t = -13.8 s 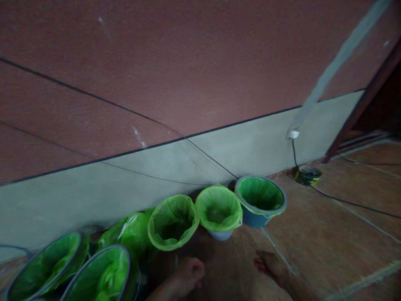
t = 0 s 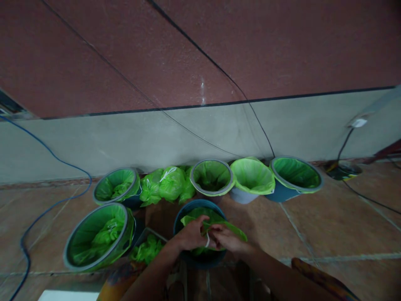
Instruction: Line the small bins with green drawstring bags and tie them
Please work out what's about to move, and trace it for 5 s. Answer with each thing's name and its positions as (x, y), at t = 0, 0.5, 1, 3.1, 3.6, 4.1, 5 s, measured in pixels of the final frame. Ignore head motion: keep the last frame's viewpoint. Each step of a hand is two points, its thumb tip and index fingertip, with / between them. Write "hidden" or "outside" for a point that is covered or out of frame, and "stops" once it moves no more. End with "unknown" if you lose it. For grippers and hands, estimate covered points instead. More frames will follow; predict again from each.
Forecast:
left hand: (212, 244)/(209, 219) (218, 253)/(225, 249) (201, 226)/(202, 219) (214, 211)/(217, 214) (217, 224)/(219, 231) (210, 207)/(210, 218) (206, 211)/(212, 214)

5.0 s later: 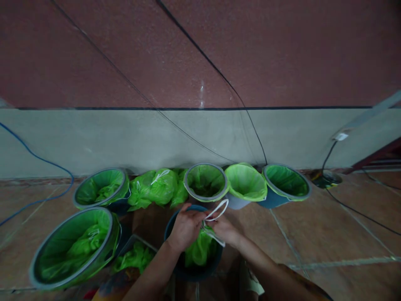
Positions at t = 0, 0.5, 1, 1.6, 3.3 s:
green drawstring bag: (200, 246) (201, 242) (199, 237) (202, 243) (201, 243)
left hand: (201, 219)/(207, 223) (201, 216)/(206, 219) (190, 215)/(191, 223) (213, 226)/(211, 229) (204, 217)/(205, 210)

